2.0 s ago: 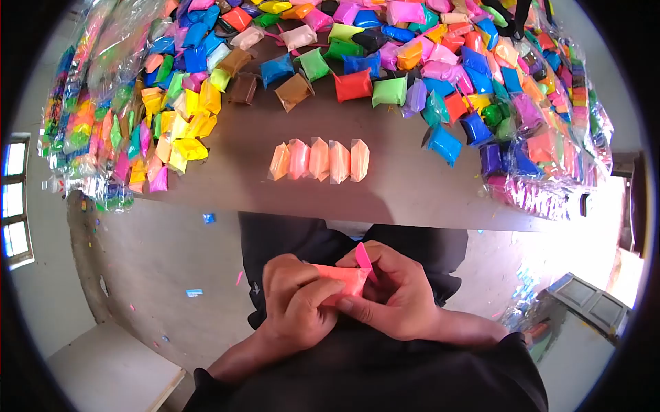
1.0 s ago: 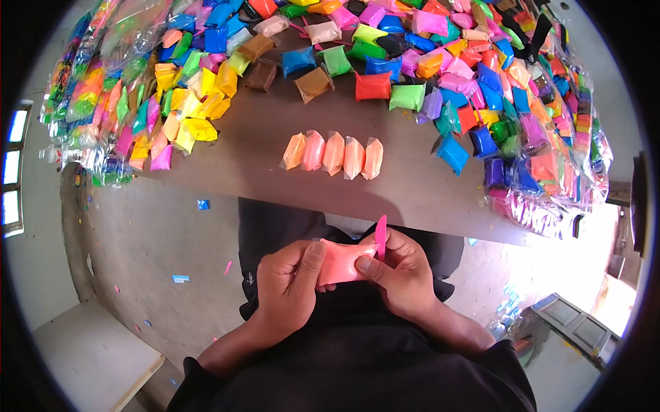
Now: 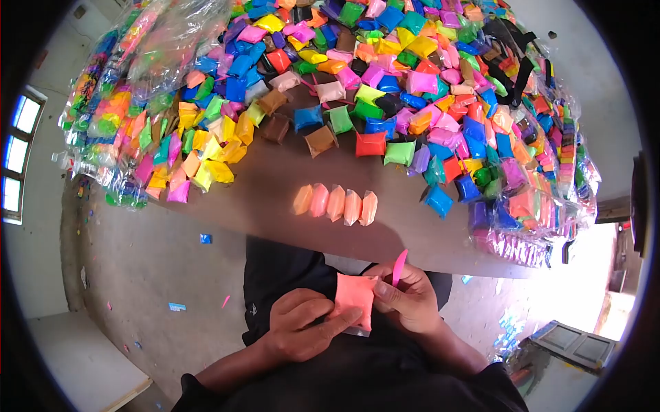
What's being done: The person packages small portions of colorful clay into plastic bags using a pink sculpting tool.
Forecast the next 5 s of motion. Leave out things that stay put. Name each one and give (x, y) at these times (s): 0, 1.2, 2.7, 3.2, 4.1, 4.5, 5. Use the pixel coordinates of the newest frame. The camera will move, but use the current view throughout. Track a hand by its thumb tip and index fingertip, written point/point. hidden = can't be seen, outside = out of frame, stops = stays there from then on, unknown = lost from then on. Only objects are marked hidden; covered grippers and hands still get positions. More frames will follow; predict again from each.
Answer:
coral pink clay packet: (355, 301) (353, 314) (354, 271) (350, 276) (261, 213) (281, 235) (310, 266)
pink sculpting tool: (399, 267) (395, 284) (388, 290) (391, 288) (394, 259) (352, 241) (328, 247)
left hand: (337, 313)/(357, 310) (336, 293)/(338, 280) (339, 292)/(339, 281) (339, 296)/(334, 289) (240, 224)/(251, 227) (248, 234)/(257, 244) (285, 270)/(282, 261)
right hand: (378, 288)/(366, 275) (366, 293)/(366, 291) (359, 297)/(372, 272) (359, 302)/(365, 297) (375, 263)/(376, 262) (334, 258)/(338, 238) (313, 285)/(309, 256)

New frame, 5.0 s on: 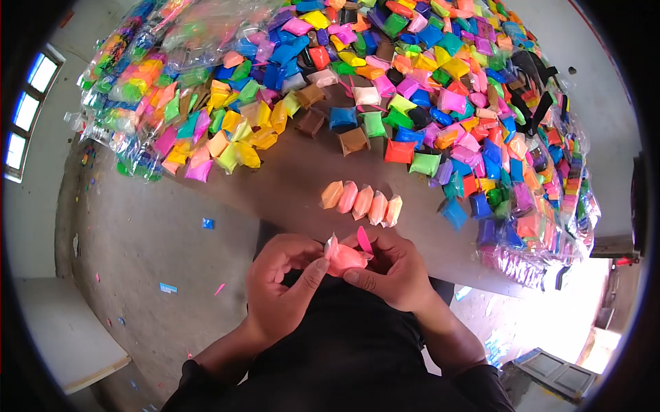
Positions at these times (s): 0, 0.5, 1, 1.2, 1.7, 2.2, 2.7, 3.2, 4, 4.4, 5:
coral pink clay packet: (344, 257) (352, 258) (352, 265) (341, 274) (307, 246) (313, 226) (319, 208) (324, 190) (337, 193) stops
salmon pink clay packet: (348, 197) (348, 197) (348, 197) (348, 197) (348, 197) (347, 197) (357, 193) (376, 237) (357, 280) (360, 276) (361, 274)
pink sculpting tool: (364, 241) (375, 237) (377, 235) (368, 248) (367, 245) (344, 180) (382, 182) (416, 230) (381, 272) (384, 267) (385, 267)
left hand: (320, 258)/(317, 249) (331, 272)/(327, 267) (338, 276)/(338, 272) (324, 258)/(336, 243) (296, 221)/(311, 226) (323, 176)/(309, 171) (328, 182)/(322, 187) (309, 187)/(303, 181) (336, 189)/(338, 181) (335, 185)/(329, 183) (325, 183)/(324, 181)
right hand: (346, 276)/(343, 248) (355, 268)/(346, 247) (361, 261)/(346, 256) (347, 269)/(338, 253) (350, 256)/(364, 246) (351, 203)/(354, 177) (359, 208)/(367, 167) (372, 253)/(392, 214) (352, 292)/(364, 262) (357, 287)/(370, 257) (361, 287)/(373, 255)

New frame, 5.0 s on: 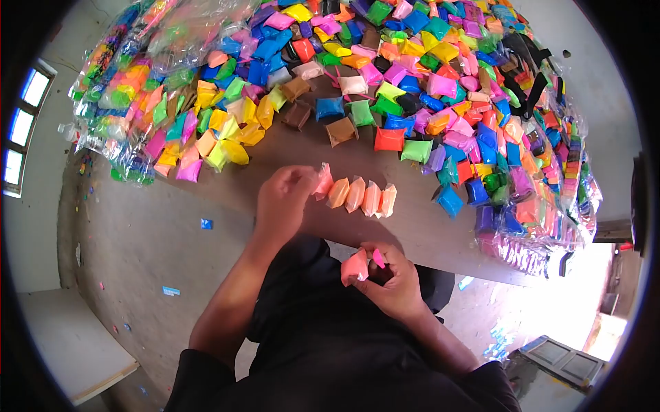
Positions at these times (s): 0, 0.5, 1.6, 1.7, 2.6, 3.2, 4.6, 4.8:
salmon pink clay packet: (355, 267) (341, 278) (328, 295) (329, 300) (330, 304) (331, 306) (336, 308) (342, 306)
pink sculpting tool: (378, 259) (370, 270) (349, 297) (345, 306) (345, 312) (345, 311) (348, 300) (352, 299)
left hand: (312, 175)/(312, 173) (333, 274)/(346, 267) (336, 292)/(328, 272) (328, 301)/(329, 281) (333, 305)/(324, 291) (334, 306)/(327, 294) (344, 303)/(340, 301) (347, 315)/(340, 296)
right hand: (354, 280)/(365, 247) (342, 293)/(346, 267) (357, 301)/(359, 304) (355, 309)/(357, 312) (357, 315)/(356, 319) (355, 316)/(359, 321) (354, 310)/(364, 317) (357, 307)/(366, 311)

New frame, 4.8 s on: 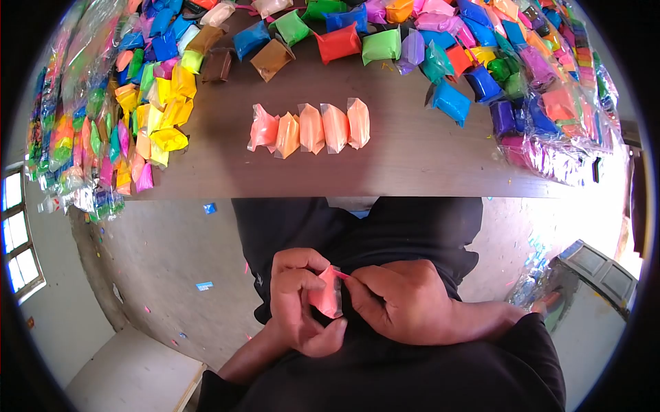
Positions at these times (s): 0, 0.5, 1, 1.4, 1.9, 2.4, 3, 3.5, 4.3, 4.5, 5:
salmon pink clay packet: (327, 293) (323, 285) (325, 300) (322, 298) (328, 301) (324, 299) (327, 301) (327, 301) (339, 302) (340, 293) (333, 294)
pink sculpting tool: (342, 276) (338, 276) (337, 285) (339, 299) (338, 298) (342, 295) (342, 295) (345, 295) (339, 289) (340, 279) (344, 286)
left hand: (340, 300)/(319, 282) (314, 283)/(326, 268) (321, 283)/(337, 282) (314, 284)/(328, 279) (319, 287)/(334, 282) (316, 286)/(329, 280) (321, 284)/(332, 282) (320, 284)/(334, 281) (328, 289)/(330, 278) (328, 280)/(329, 269) (316, 276)/(324, 268)
right hand: (352, 286)/(365, 288) (350, 284)/(368, 291) (353, 296)/(371, 299) (352, 304)/(357, 309) (351, 302)/(353, 310) (354, 303)/(361, 311) (355, 301)/(368, 305) (357, 298)/(372, 305) (349, 295)/(349, 310) (352, 285)/(350, 303) (355, 291)/(356, 301)

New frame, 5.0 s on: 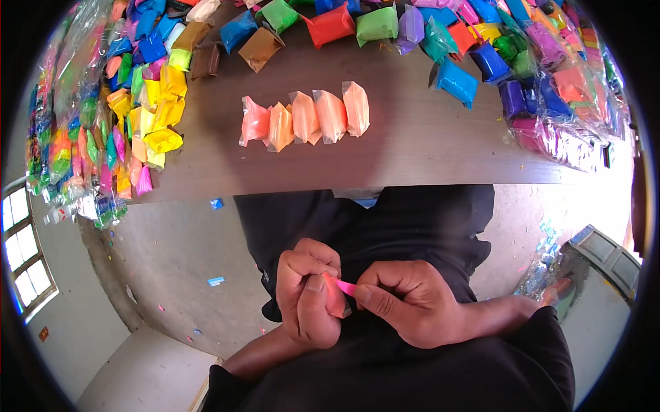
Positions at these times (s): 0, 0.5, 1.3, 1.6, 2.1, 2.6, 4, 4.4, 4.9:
pink sculpting tool: (346, 287) (346, 295) (345, 289) (343, 285) (353, 271) (361, 275) (336, 317) (351, 317) (389, 299)
left hand: (316, 278)/(325, 268) (317, 281)/(327, 271) (326, 287)/(332, 279) (327, 283)/(331, 274) (319, 269)/(326, 266) (306, 264)/(322, 263) (344, 272)/(342, 280) (335, 271)/(332, 280) (329, 276)/(324, 278)
right hand: (358, 292)/(360, 303) (357, 301)/(363, 310) (357, 295)/(362, 309) (354, 290)/(357, 307) (368, 273)/(364, 294) (367, 275)/(363, 276) (351, 317)/(353, 312) (358, 318)/(361, 325) (354, 333)/(341, 300)

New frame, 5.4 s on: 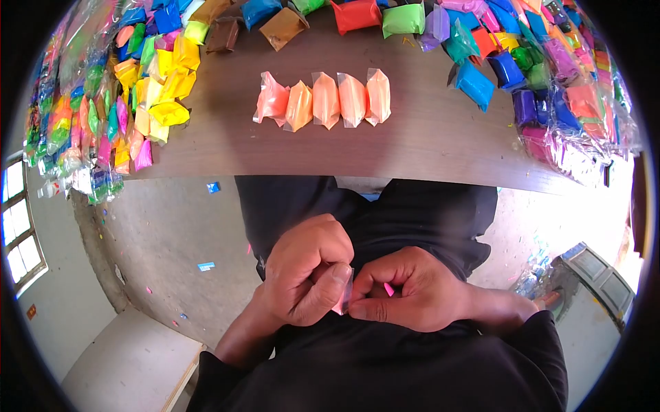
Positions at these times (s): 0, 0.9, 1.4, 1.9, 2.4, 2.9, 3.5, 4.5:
salmon pink clay packet: (342, 296) (331, 289) (316, 265) (335, 238) (330, 228) (332, 236) (344, 266) (344, 269)
pink sculpting tool: (389, 289) (402, 277) (384, 297) (387, 243) (396, 236) (403, 262) (416, 265) (422, 245)
left hand: (346, 265)/(338, 267) (336, 260)/(330, 263) (313, 223)/(332, 235) (337, 242)/(357, 218) (336, 237)/(335, 215) (318, 234)/(336, 217) (334, 254)/(351, 238) (299, 235)/(308, 236)
right hand: (353, 313)/(355, 311) (366, 302)/(368, 302) (375, 264)/(343, 256) (373, 229)/(372, 225) (377, 229)/(380, 228) (366, 257)/(362, 235) (366, 274)/(355, 243) (365, 245)/(363, 243)

